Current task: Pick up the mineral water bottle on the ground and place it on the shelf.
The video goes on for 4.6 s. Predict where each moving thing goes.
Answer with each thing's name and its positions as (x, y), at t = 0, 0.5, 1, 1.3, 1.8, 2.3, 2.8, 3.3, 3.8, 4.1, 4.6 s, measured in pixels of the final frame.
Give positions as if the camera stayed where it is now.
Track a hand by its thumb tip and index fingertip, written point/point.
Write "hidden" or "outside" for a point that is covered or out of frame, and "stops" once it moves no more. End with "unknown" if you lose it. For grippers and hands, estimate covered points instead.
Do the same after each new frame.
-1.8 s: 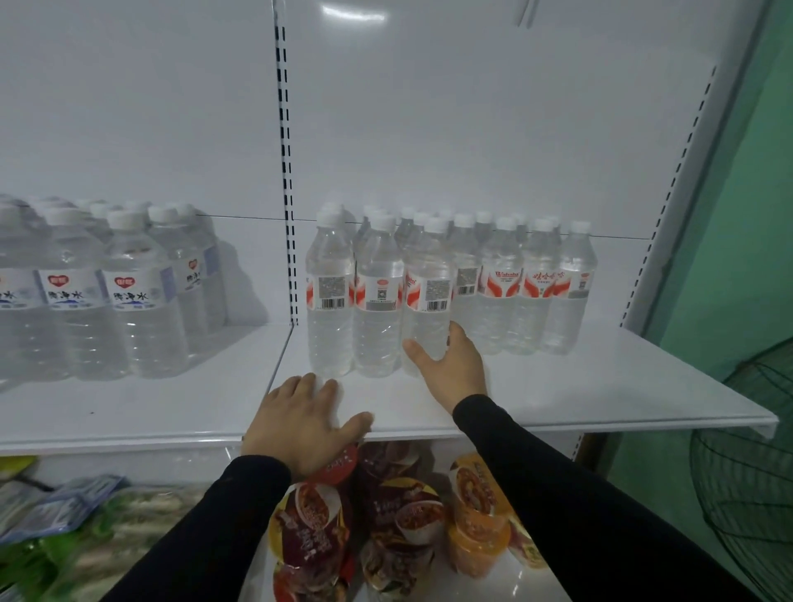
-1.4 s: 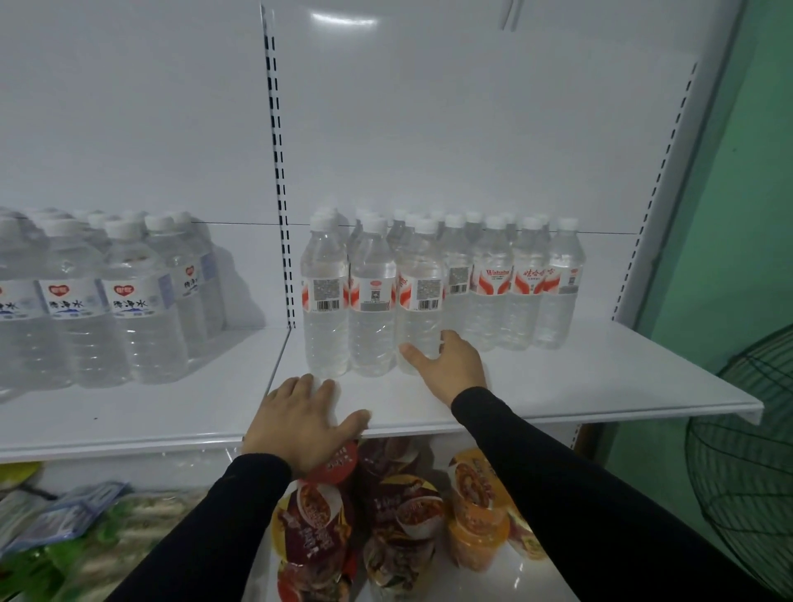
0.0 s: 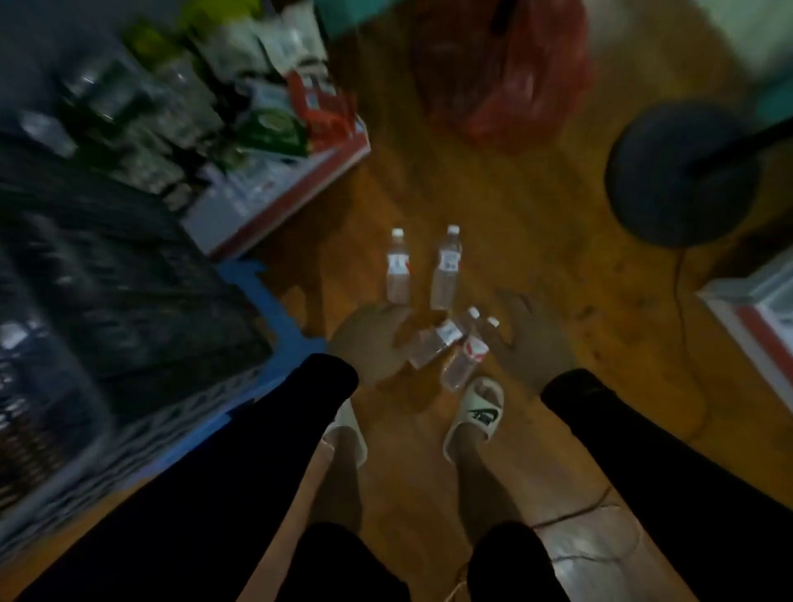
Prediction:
clear water bottle with red-white label: (440, 339) (449, 330) (455, 312) (486, 210) hidden hidden hidden hidden hidden hidden hidden
left hand: (423, 331)/(412, 309) (441, 360)/(432, 327) (445, 342)/(444, 312) (414, 253)/(410, 204) unknown
right hand: (483, 320)/(498, 293) (459, 326)/(464, 331) (453, 303)/(459, 303) (477, 199)/(510, 162) unknown

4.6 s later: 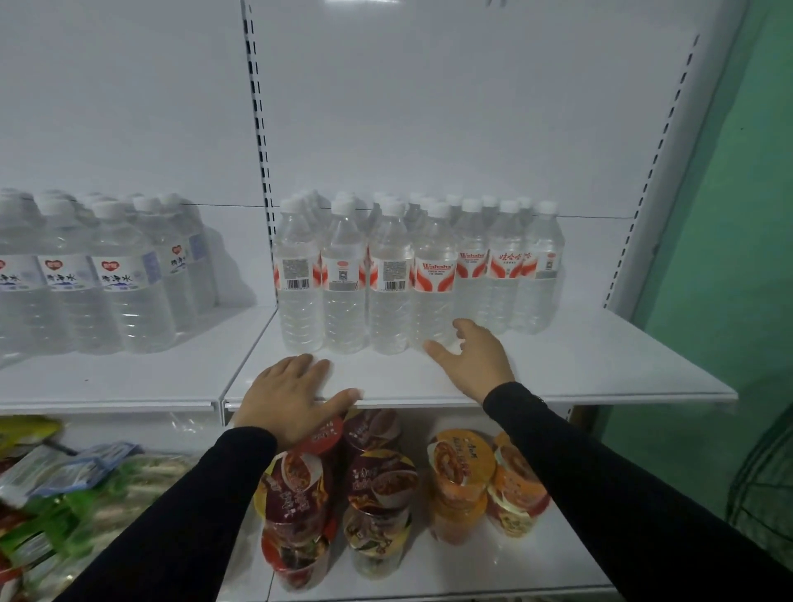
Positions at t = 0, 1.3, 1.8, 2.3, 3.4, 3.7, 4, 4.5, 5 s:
clear water bottle with red-white label: outside outside outside outside outside (619, 398) (536, 322) (500, 300) (493, 291)
left hand: (356, 390)/(330, 363) outside outside outside (531, 458)/(499, 400) (365, 403)/(337, 387) (362, 393)/(329, 381) (363, 395)/(331, 362) (363, 396)/(330, 360)
right hand: (426, 340)/(453, 320) outside outside outside (792, 576)/outside (587, 389)/(616, 352) (512, 318)/(549, 294) (473, 291)/(512, 273) (473, 333)/(496, 306)

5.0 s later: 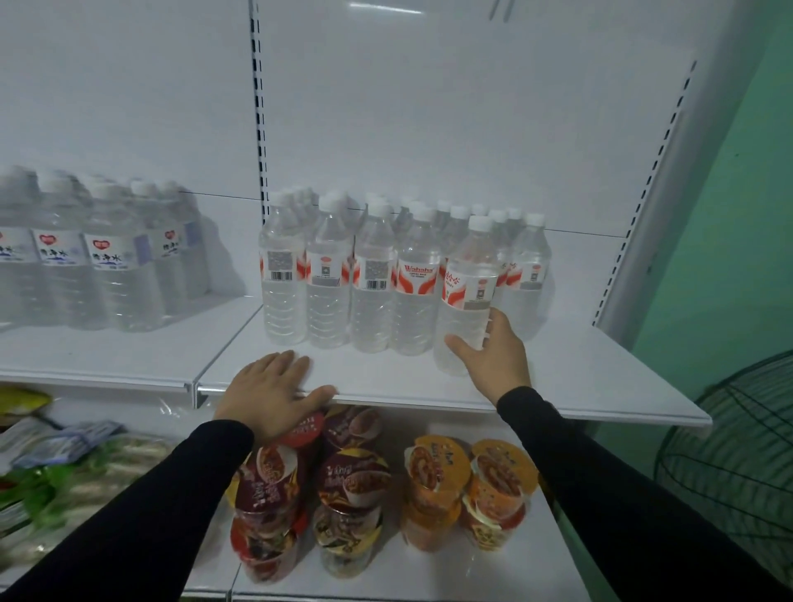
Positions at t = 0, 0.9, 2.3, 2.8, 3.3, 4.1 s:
clear water bottle with red-white label: outside outside outside outside outside (696, 544)
right hand: (447, 335)/(474, 311) (456, 362)/(478, 334) unknown

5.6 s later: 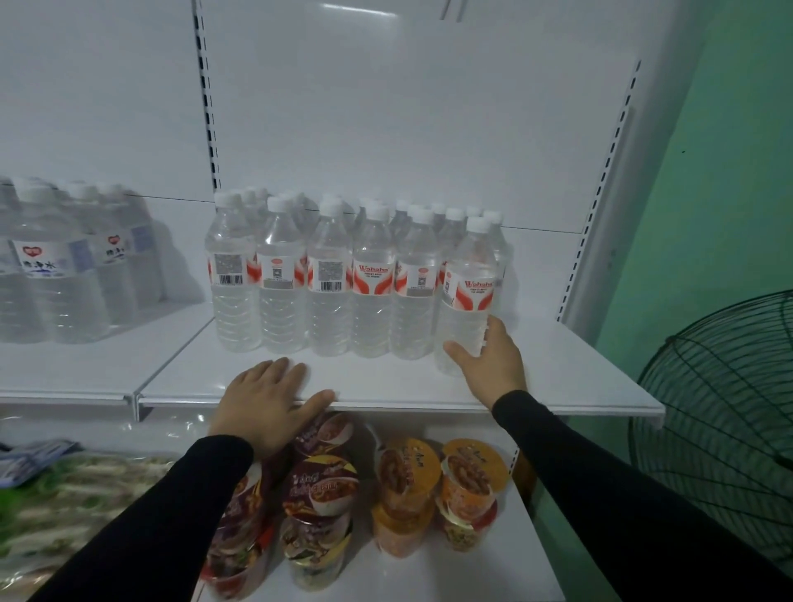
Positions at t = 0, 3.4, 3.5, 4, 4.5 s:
clear water bottle with red-white label: hidden outside outside (588, 459) (547, 334)
left hand: (328, 393)/(304, 362) outside outside (588, 548)/(573, 462) (356, 392)/(330, 379)
right hand: (446, 341)/(471, 319) outside outside (598, 513)/(597, 450) (531, 348)/(551, 336)

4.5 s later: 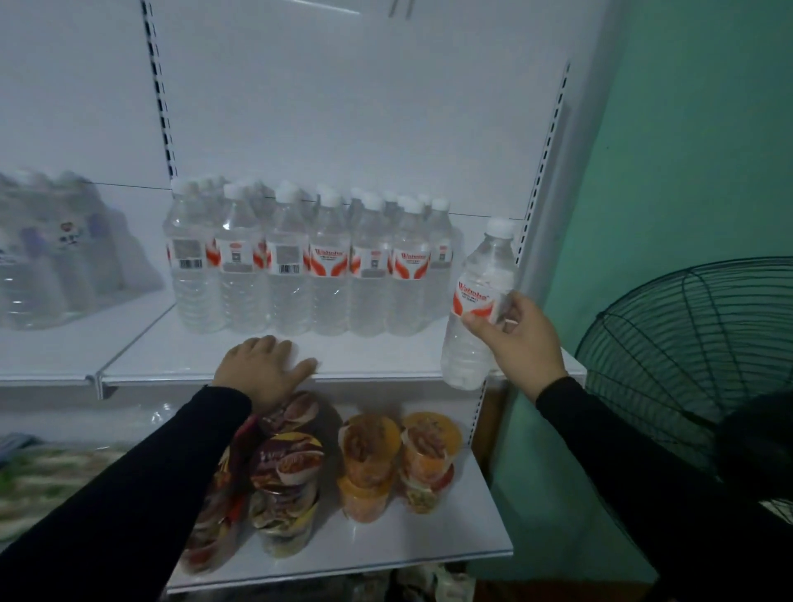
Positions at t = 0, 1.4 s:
clear water bottle with red-white label: (480, 305) (448, 275)
left hand: (314, 363)/(292, 356) (320, 357)/(289, 336)
right hand: (465, 316)/(482, 306) (433, 310)/(454, 297)

